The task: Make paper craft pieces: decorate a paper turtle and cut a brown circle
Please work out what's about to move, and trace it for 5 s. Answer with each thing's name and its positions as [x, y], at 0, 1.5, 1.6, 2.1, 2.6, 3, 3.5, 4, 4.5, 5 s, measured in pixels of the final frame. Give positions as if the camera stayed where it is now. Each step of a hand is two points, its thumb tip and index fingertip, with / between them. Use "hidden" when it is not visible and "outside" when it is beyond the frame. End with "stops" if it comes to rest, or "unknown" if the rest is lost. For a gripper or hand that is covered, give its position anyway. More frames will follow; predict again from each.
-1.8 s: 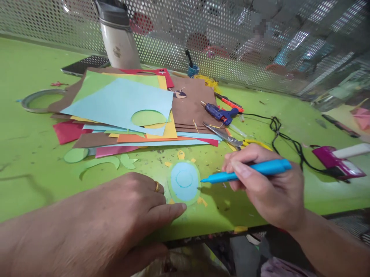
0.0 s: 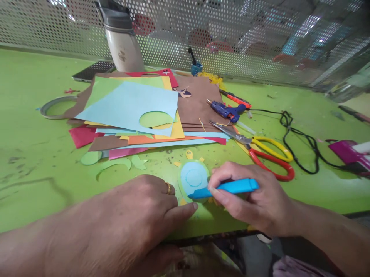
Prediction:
blue marker pen: [224, 189] [247, 163] [246, 162] [248, 163] [251, 158] [250, 135] [262, 125] [260, 127] [240, 154] [235, 154]
right hand: [211, 195]/[213, 198] [239, 149]/[238, 169] [238, 148]/[238, 168] [241, 150]/[237, 166] [247, 145]/[235, 155] [241, 132]/[236, 138] [250, 126]/[247, 119] [263, 118]/[248, 125] [238, 139]/[238, 158] [237, 141]/[228, 153]

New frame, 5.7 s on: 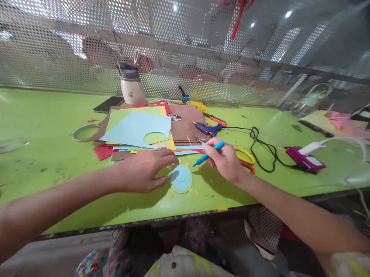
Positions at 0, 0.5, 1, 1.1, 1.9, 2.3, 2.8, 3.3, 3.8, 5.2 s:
blue marker pen: [209, 154] [207, 142] [209, 148] [210, 148] [206, 155] [204, 158] [203, 161] [205, 162] [203, 164] [202, 166]
left hand: [171, 175]/[177, 168] [164, 177]/[172, 168] [166, 179]/[176, 168] [166, 179]/[176, 167] [165, 167]/[173, 168] [165, 174]/[178, 178] [160, 170]/[176, 169] [161, 174]/[175, 179] [163, 179]/[177, 183] [163, 180]/[177, 184]
right hand: [203, 143]/[207, 154] [207, 139]/[204, 141] [206, 145]/[205, 150] [206, 144]/[205, 151] [199, 151]/[204, 159] [197, 156]/[201, 162] [196, 160]/[199, 166] [198, 162]/[201, 167] [196, 166]/[198, 170] [194, 167]/[197, 171]

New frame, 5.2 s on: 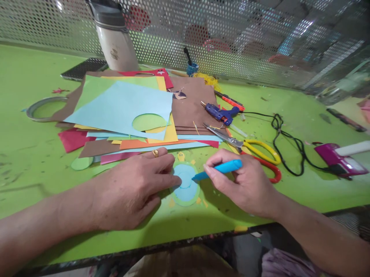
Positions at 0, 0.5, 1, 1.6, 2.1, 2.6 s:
blue marker pen: [217, 171] [216, 168] [224, 165] [223, 163] [221, 164] [220, 165]
right hand: [204, 171]/[207, 177] [202, 170]/[207, 174] [210, 163]/[216, 172] [209, 162]/[216, 172] [208, 162]/[215, 172] [207, 164]/[215, 173]

